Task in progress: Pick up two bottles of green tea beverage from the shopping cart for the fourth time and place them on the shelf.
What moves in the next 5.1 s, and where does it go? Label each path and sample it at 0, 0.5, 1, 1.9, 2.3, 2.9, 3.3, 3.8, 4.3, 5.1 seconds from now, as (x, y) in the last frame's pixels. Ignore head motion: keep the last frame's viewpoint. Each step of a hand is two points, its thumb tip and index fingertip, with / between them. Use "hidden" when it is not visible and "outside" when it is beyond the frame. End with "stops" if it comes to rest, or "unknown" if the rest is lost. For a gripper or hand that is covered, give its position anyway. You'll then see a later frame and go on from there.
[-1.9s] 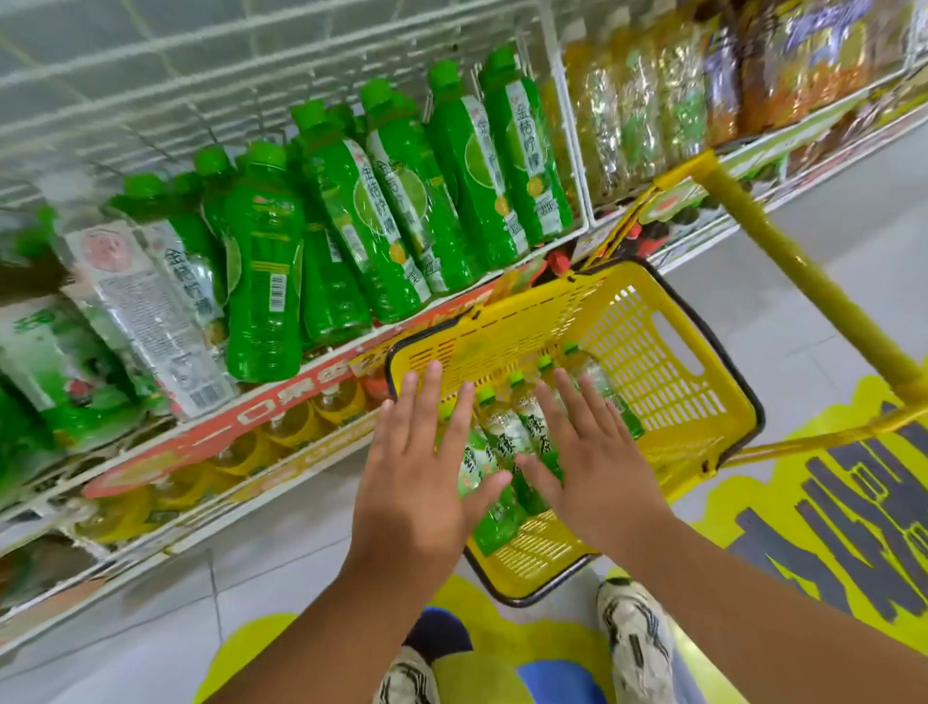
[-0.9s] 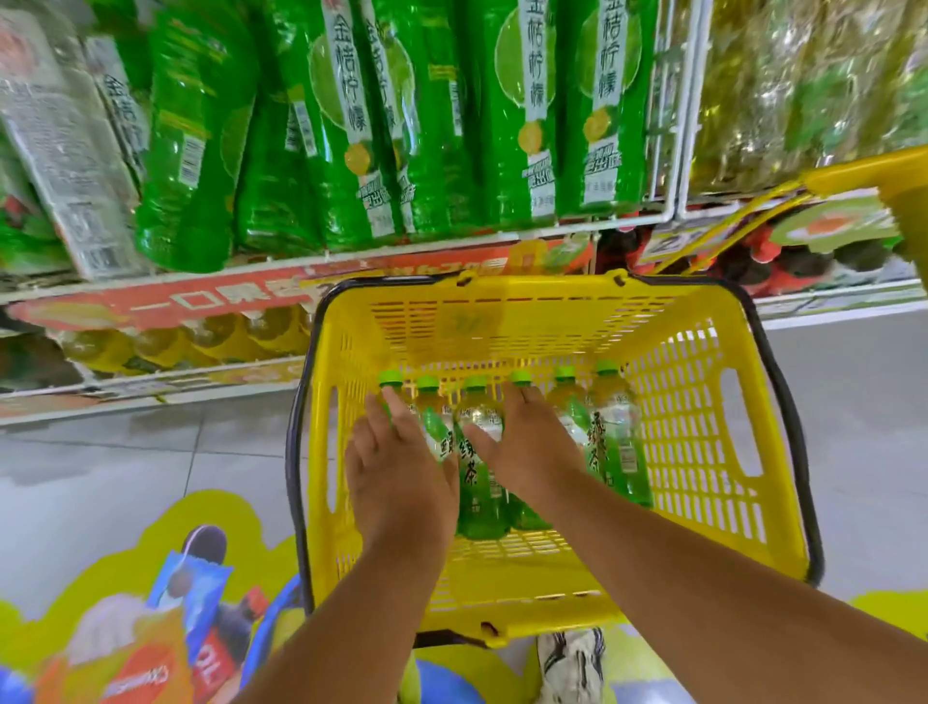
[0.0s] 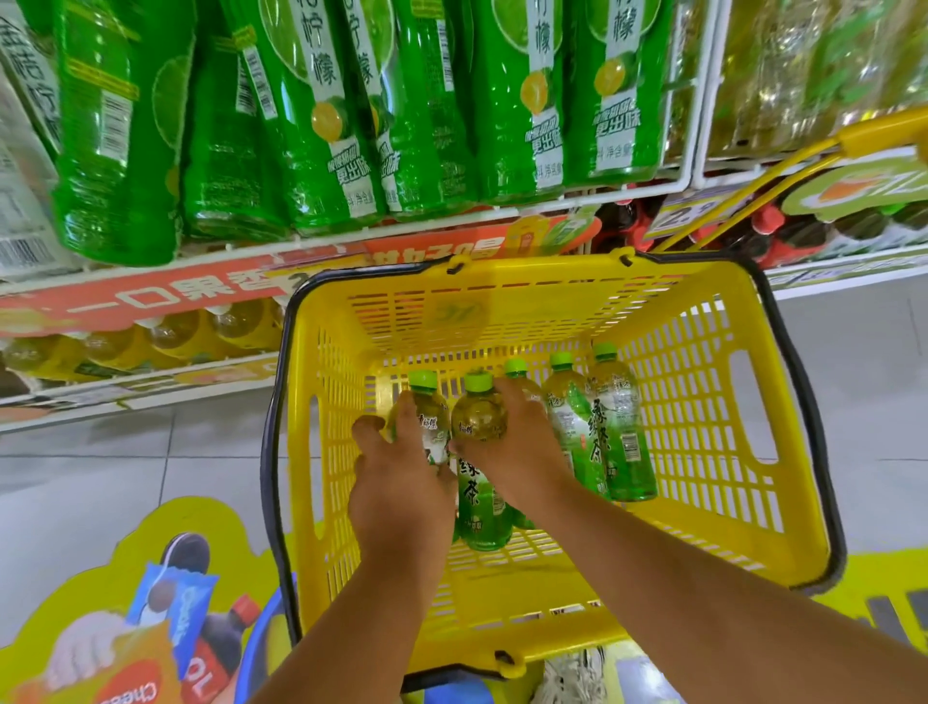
green tea bottle with lime cap: (428, 456) (419, 442) (192, 467) outside outside outside outside outside outside outside
green tea bottle with lime cap: (483, 462) (507, 435) (366, 438) outside outside outside outside outside outside outside
left hand: (452, 473)/(403, 396) (449, 431)/(362, 362) (229, 444)/(51, 364) outside outside outside outside outside outside outside
right hand: (445, 443)/(482, 383) (479, 411)/(529, 347) (274, 415)/(357, 306) outside outside outside outside outside outside outside

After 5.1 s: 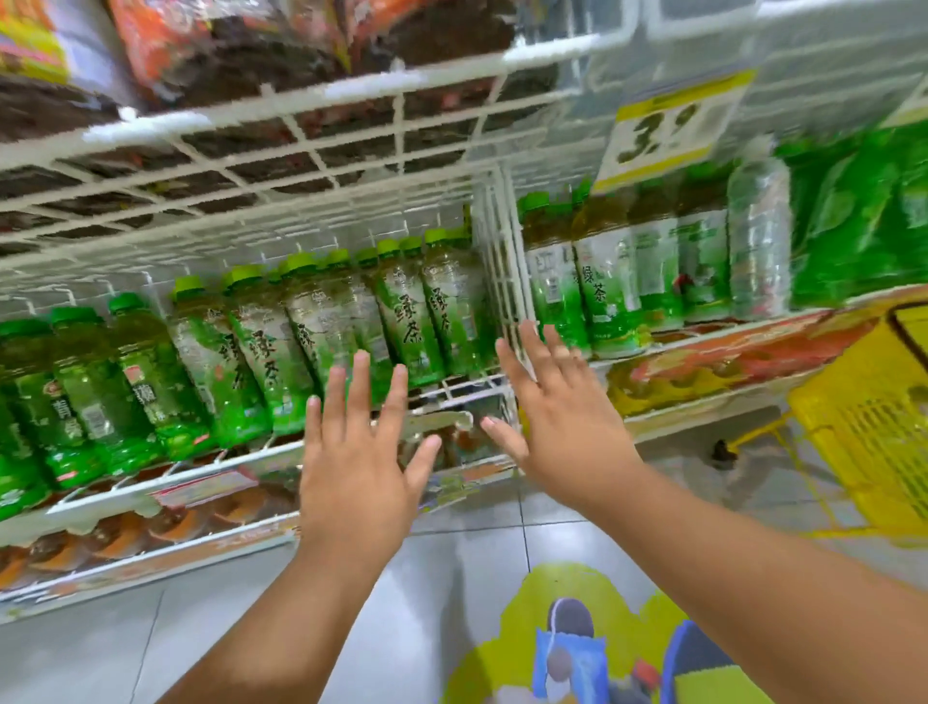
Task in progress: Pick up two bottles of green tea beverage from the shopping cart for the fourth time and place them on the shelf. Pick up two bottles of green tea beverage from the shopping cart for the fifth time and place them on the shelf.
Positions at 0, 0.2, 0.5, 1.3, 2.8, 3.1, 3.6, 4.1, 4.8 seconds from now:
green tea bottle with lime cap: hidden hidden hidden outside (922, 444) outside outside outside (645, 532)
green tea bottle with lime cap: hidden hidden hidden outside (923, 447) outside outside outside (743, 428)
left hand: (440, 438)/(404, 376) (598, 446)/(555, 378) (892, 443)/(818, 360) outside outside/(917, 447) outside outside outside (639, 500)/(611, 517)
right hand: (496, 414)/(517, 340) (664, 439)/(672, 362) outside outside (920, 451)/outside outside outside outside (724, 476)/(709, 403)

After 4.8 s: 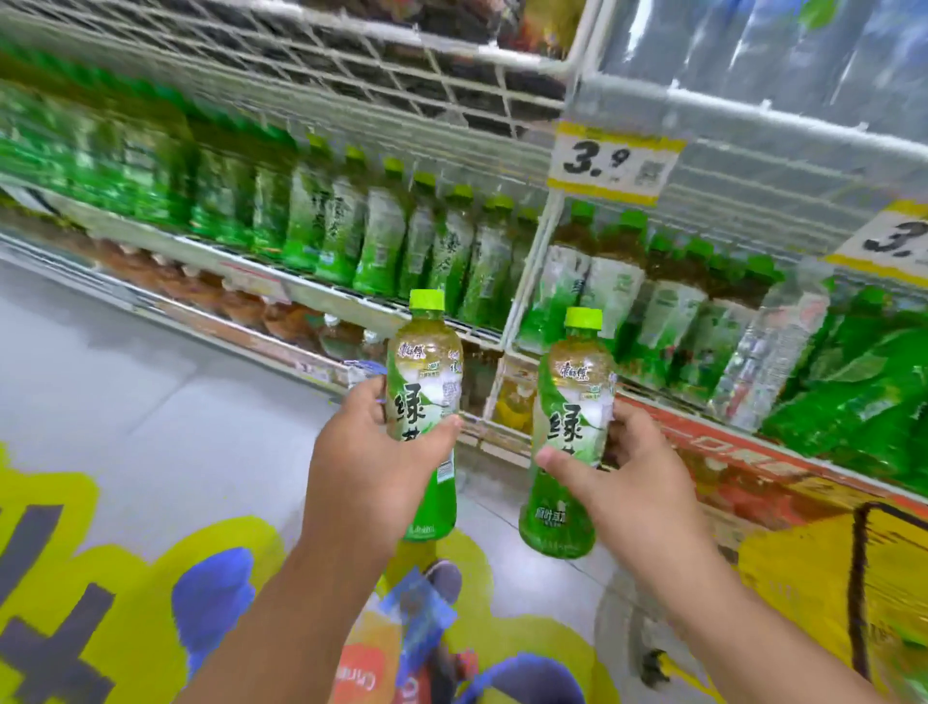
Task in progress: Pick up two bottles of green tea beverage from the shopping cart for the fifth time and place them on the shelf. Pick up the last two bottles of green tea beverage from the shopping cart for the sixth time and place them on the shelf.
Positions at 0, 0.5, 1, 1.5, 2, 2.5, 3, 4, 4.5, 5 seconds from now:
green tea bottle with lime cap: (426, 415) (356, 255) (392, 219) (417, 234) (421, 236) (422, 238) (422, 238) hidden hidden hidden
green tea bottle with lime cap: (570, 433) (466, 302) (461, 257) (463, 251) (467, 255) (464, 252) (464, 252) hidden hidden hidden
left hand: (452, 413)/(421, 403) (386, 263)/(349, 244) (416, 228)/(385, 214) (439, 243)/(402, 225) (437, 255)/(402, 229) (419, 265)/(415, 223) (411, 295)/(420, 248) (833, 630)/(835, 533) outside outside
right hand: (531, 453)/(567, 407) (444, 320)/(476, 297) (436, 257)/(472, 256) (438, 249)/(476, 252) (444, 258)/(501, 248) (443, 274)/(485, 255) (447, 311)/(492, 285) outside outside outside

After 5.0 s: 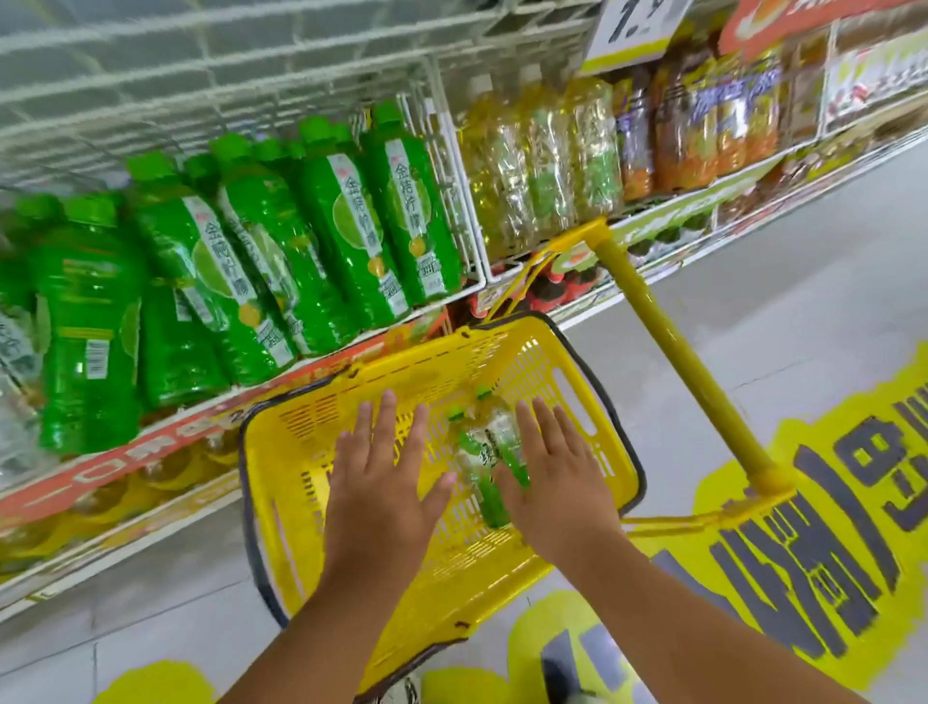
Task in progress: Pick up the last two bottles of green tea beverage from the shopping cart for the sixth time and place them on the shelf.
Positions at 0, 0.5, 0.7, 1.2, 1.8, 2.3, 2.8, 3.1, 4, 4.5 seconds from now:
green tea bottle with lime cap: (480, 467) (480, 467) (480, 467) (481, 464) (461, 462) (436, 453) (350, 520) (171, 648) outside outside
green tea bottle with lime cap: (508, 443) (508, 443) (508, 443) (505, 440) (502, 444) (501, 431) (436, 462) (319, 526) outside outside
left hand: (449, 470)/(417, 411) (493, 452)/(449, 415) (495, 445)/(445, 420) (499, 464)/(463, 458) (480, 464)/(444, 463) (461, 461)/(421, 449) (382, 516)/(317, 519) (231, 624)/(146, 643) outside outside
right hand: (499, 456)/(524, 398) (510, 431)/(520, 381) (504, 435)/(514, 393) (511, 442)/(514, 429) (494, 453)/(507, 433) (488, 438)/(502, 408) (416, 479)/(424, 430) (304, 551)/(312, 476) outside outside

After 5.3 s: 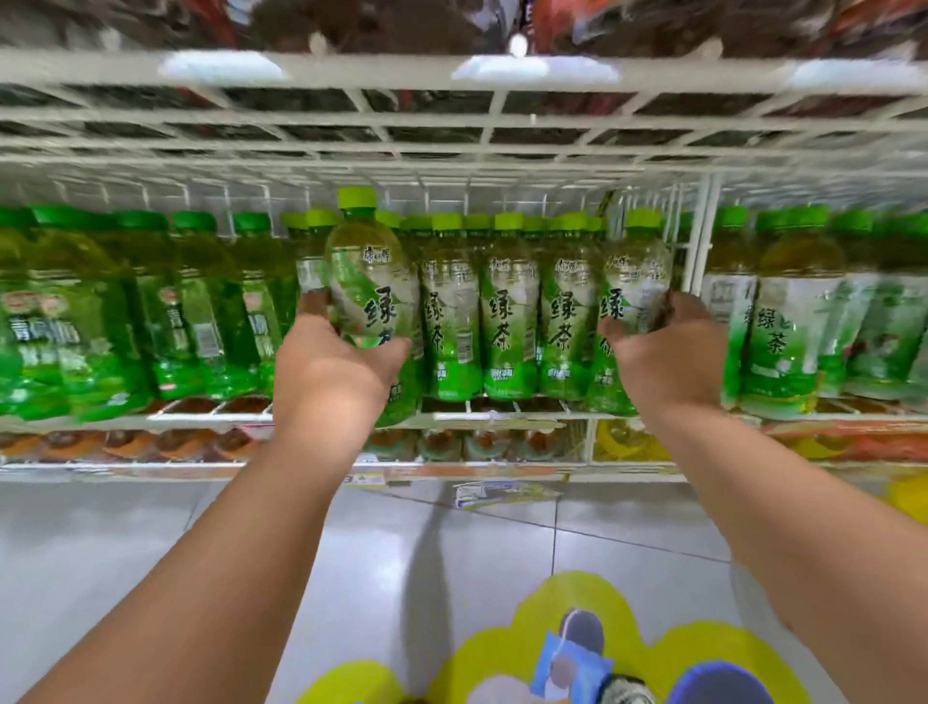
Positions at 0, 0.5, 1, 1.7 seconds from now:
green tea bottle with lime cap: (373, 306) (350, 315) (350, 315) (348, 323)
left hand: (405, 329)/(356, 321) (382, 339)/(339, 324) (391, 343)/(316, 298) (420, 396)/(360, 298)
right hand: (602, 313)/(641, 317) (600, 323)/(666, 284) (600, 348)/(648, 309) (543, 377)/(570, 305)

